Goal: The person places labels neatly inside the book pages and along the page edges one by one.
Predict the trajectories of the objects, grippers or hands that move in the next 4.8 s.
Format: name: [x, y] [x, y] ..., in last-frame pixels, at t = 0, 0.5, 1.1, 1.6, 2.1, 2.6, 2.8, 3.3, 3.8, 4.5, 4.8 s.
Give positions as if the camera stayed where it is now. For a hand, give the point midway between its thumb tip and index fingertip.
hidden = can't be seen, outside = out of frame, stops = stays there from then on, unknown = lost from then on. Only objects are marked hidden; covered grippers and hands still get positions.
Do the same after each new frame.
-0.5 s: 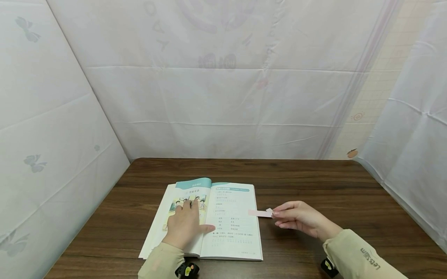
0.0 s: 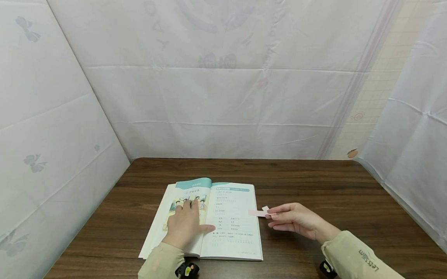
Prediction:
pink sticky label: [270, 212] [276, 219] [274, 224] [270, 226] [260, 228] stops
right hand: [264, 217] [265, 215] [260, 220] [253, 223] [250, 226] stops

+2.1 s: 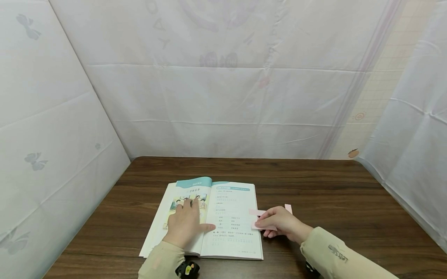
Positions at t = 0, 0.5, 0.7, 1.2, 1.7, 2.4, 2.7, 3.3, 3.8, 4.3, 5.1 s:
right hand: [250, 226] [249, 227] [250, 227] [250, 228] [251, 228] [250, 228] [250, 229] [251, 230] [259, 233] [266, 225] [280, 214]

